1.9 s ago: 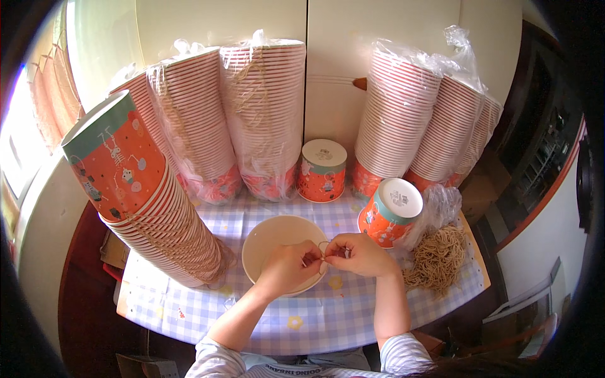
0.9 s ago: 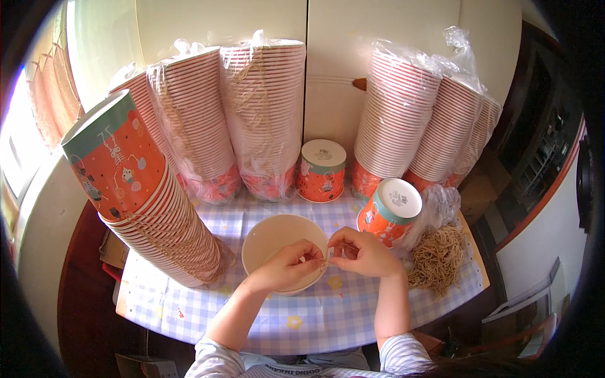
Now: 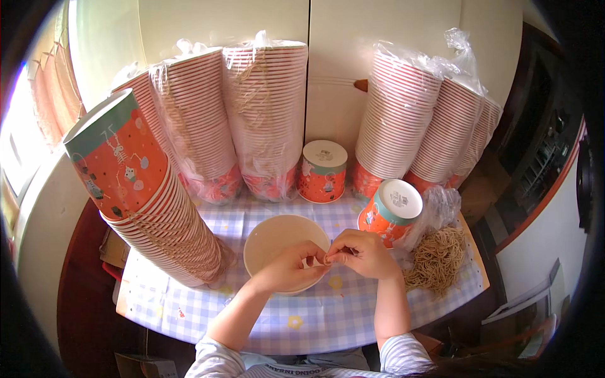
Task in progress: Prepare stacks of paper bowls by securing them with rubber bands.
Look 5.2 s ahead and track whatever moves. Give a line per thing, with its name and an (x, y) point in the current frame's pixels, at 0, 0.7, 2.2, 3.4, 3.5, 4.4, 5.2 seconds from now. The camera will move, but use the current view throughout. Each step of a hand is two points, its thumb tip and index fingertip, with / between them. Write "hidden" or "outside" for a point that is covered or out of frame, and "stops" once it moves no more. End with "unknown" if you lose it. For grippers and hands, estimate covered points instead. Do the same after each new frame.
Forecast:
orange paper bowl with white interior: (285, 250) (281, 251) (281, 249) (286, 250) (286, 250) (286, 250) (285, 225)
piece of tan twine: (325, 262) (324, 257) (323, 256) (332, 254) (336, 252) (349, 294) (298, 263)
left hand: (326, 266)/(324, 262) (321, 256)/(319, 254) (313, 249)/(310, 247) (326, 260)/(322, 255) (326, 260)/(322, 256) (319, 274)/(317, 268) (294, 273)/(289, 264)
right hand: (331, 259)/(331, 253) (330, 254)/(330, 248) (329, 260)/(331, 257) (335, 247)/(338, 235) (341, 242)/(346, 230) (374, 312)/(371, 305) (310, 313)/(309, 307)

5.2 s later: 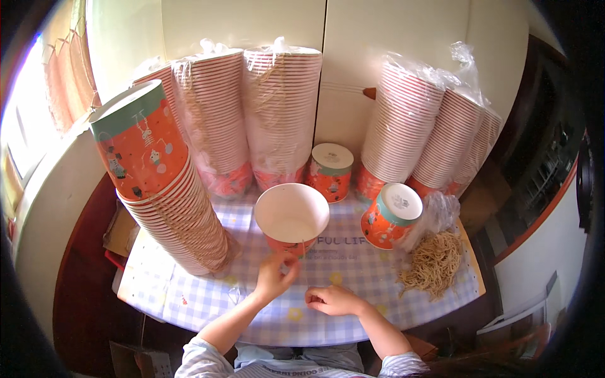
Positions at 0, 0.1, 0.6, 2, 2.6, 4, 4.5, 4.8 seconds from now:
orange paper bowl with white interior: (292, 219) (292, 219) (292, 219) (312, 225) (309, 226) (308, 228) (345, 227) (352, 225)
piece of tan twine: (302, 257) (303, 257) (306, 258) (304, 268) (304, 265) (324, 272) (277, 277) (278, 262)
left hand: (298, 266)/(294, 258) (303, 269)/(301, 263) (306, 272)/(306, 272) (299, 269)/(305, 266) (304, 274)/(305, 277) (315, 292)/(311, 297) (263, 285)/(266, 289) (267, 264)/(265, 263)
right hand: (311, 306)/(310, 301) (309, 305)/(309, 300) (304, 260)/(308, 255) (305, 275)/(302, 275) (306, 268)/(303, 266) (339, 246)/(338, 248) (381, 233)/(377, 231) (387, 235)/(384, 233)

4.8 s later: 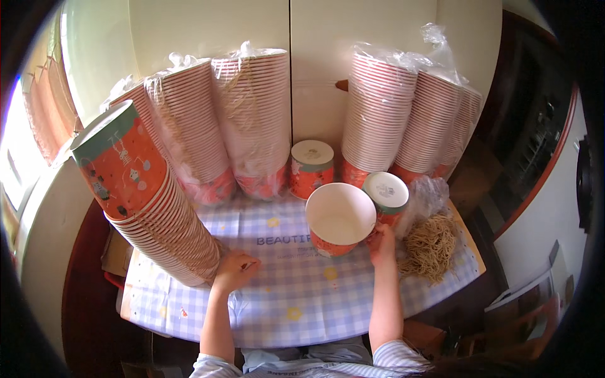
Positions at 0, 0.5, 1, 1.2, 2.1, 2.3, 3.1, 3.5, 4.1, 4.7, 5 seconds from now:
orange paper bowl with white interior: (339, 219) (338, 225) (329, 241) (330, 244) (325, 244) (319, 232) (309, 233) stops
piece of tan twine: (269, 264) (269, 244) (260, 246) (261, 247) hidden hidden hidden (271, 222) (284, 236) (302, 257) (301, 258)
left hand: (259, 267)/(258, 267) (248, 250)/(248, 245) (254, 249)/(251, 239) (257, 250)/(252, 237) (262, 256)/(262, 258) (267, 262)/(269, 262) (234, 215)/(235, 215) (263, 227)/(262, 229) (276, 240)/(274, 240) (282, 265)/(287, 262) (286, 265)/(283, 262)
right hand: (377, 225)/(374, 223) (377, 224)/(372, 220) (371, 232)/(360, 226) (370, 231)/(359, 228) (332, 271)/(341, 250) (328, 257)/(338, 241) (288, 295)/(286, 277) (312, 231)/(322, 225) (322, 269)/(323, 260) (307, 256)/(302, 251) (306, 257)/(302, 253)

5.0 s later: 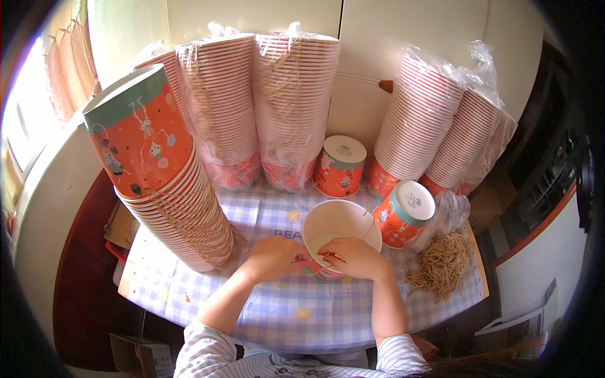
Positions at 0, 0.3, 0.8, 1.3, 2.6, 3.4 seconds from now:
orange paper bowl with white interior: (340, 237) (341, 237) (341, 238) (344, 236) (300, 248) (298, 245)
piece of tan twine: (321, 259) (321, 259) (316, 258) (322, 243) (332, 267) (332, 244)
left hand: (306, 265)/(301, 261) (306, 264)/(305, 259) (308, 263)/(306, 262) (313, 256)/(308, 245) (321, 272)/(319, 266) (327, 258)/(329, 253)
right hand: (326, 258)/(322, 254) (327, 258)/(322, 254) (323, 261)/(318, 257) (332, 240)/(332, 238) (344, 269)/(341, 263) (346, 248)/(339, 240)

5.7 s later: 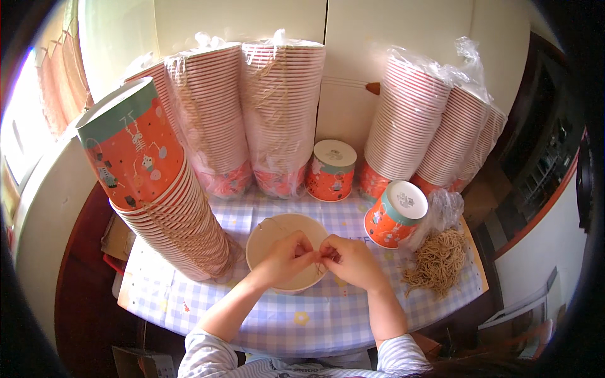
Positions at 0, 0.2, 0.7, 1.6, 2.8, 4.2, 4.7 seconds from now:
left hand: (316, 255)/(309, 253) (315, 259)/(308, 255) (320, 269)/(312, 270) (312, 262)/(311, 260) (317, 263)/(316, 259) (318, 265)/(321, 267) (308, 262)/(308, 261)

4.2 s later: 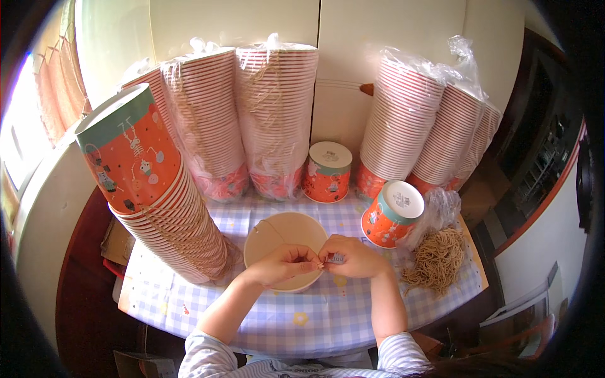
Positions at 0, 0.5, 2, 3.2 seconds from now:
orange paper bowl with white interior: (285, 249) (275, 251) stops
piece of tan twine: (320, 265) (312, 257) (305, 245) (302, 241)
left hand: (316, 265)/(318, 267) (306, 263)/(305, 262) (310, 266)/(309, 264) (307, 253)/(304, 252)
right hand: (326, 268)/(323, 261) (321, 262)/(318, 255) (319, 259)/(318, 254) (316, 255)/(314, 252)

